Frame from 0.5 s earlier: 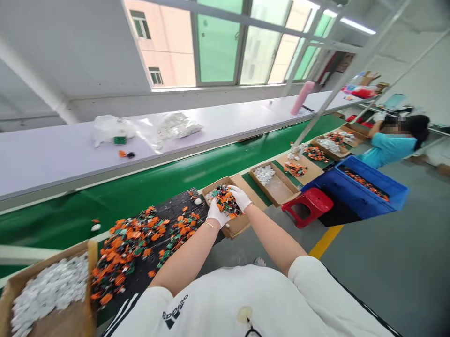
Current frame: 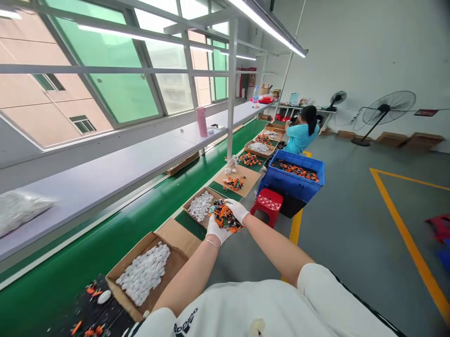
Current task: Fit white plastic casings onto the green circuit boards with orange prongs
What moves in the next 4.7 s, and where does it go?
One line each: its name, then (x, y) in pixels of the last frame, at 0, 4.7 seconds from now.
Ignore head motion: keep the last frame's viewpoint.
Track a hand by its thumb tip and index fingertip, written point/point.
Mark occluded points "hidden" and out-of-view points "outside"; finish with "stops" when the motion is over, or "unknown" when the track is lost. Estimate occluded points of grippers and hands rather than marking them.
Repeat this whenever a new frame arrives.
first handful of orange-and-green circuit boards: (226, 216) (244, 189)
left hand: (215, 212)/(225, 212) (244, 210)/(243, 214)

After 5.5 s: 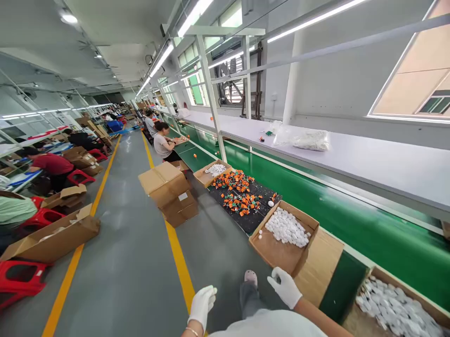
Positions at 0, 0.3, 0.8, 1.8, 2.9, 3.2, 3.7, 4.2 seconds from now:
second handful of orange-and-green circuit boards: (240, 202) (240, 202) (240, 202) (240, 198) (242, 195) (243, 193) (246, 183) (265, 180)
left hand: (214, 283)/(214, 288) (223, 237)/(216, 233) (228, 202)/(219, 193) (229, 207)/(229, 194) (239, 193)/(239, 192) (240, 189)/(241, 190) (244, 176)/(246, 178) (264, 169)/(268, 171)
right hand: (269, 278)/(274, 282) (256, 225)/(256, 220) (254, 200)/(262, 195) (249, 202)/(258, 196) (247, 195)/(251, 196) (247, 194)/(250, 195) (252, 181)/(254, 182) (274, 177)/(278, 178)

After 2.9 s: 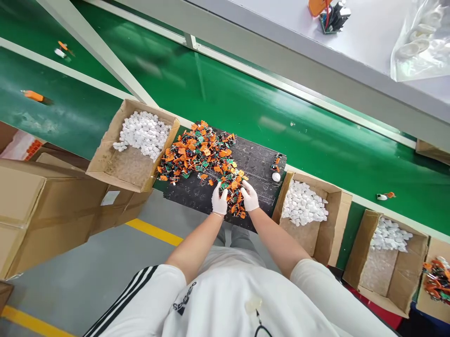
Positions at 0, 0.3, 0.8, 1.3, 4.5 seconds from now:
second handful of orange-and-green circuit boards: (233, 190) (234, 189) (244, 180) (320, 197) (441, 262)
red plastic stool: (380, 304) (380, 304) (380, 304) (380, 304) (365, 286)
left hand: (225, 189)/(221, 182) (227, 184)/(227, 180) (238, 171)/(238, 167) (338, 185)/(335, 176) unknown
right hand: (241, 187)/(243, 180) (242, 185)/(241, 179) (256, 173)/(254, 167) (356, 196)/(349, 184) (447, 293)/(447, 289)

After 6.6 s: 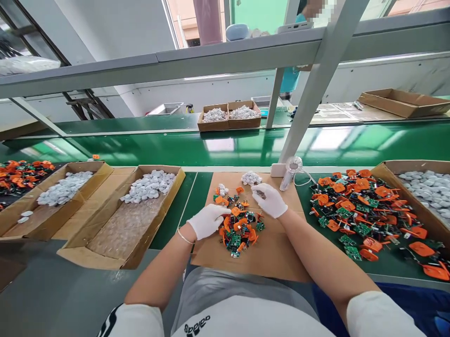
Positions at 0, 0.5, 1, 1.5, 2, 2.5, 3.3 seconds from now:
left hand: (219, 216)/(230, 211) (227, 192)/(227, 192) (229, 183)/(227, 181) (245, 194)/(245, 193) (247, 205)/(250, 198) (241, 205)/(247, 203) (241, 191)/(244, 185)
right hand: (254, 192)/(251, 190) (254, 190)/(251, 188) (252, 194)/(251, 192) (251, 196)/(251, 190) (256, 187)/(256, 182) (257, 184)/(259, 182) (263, 183)/(263, 179)

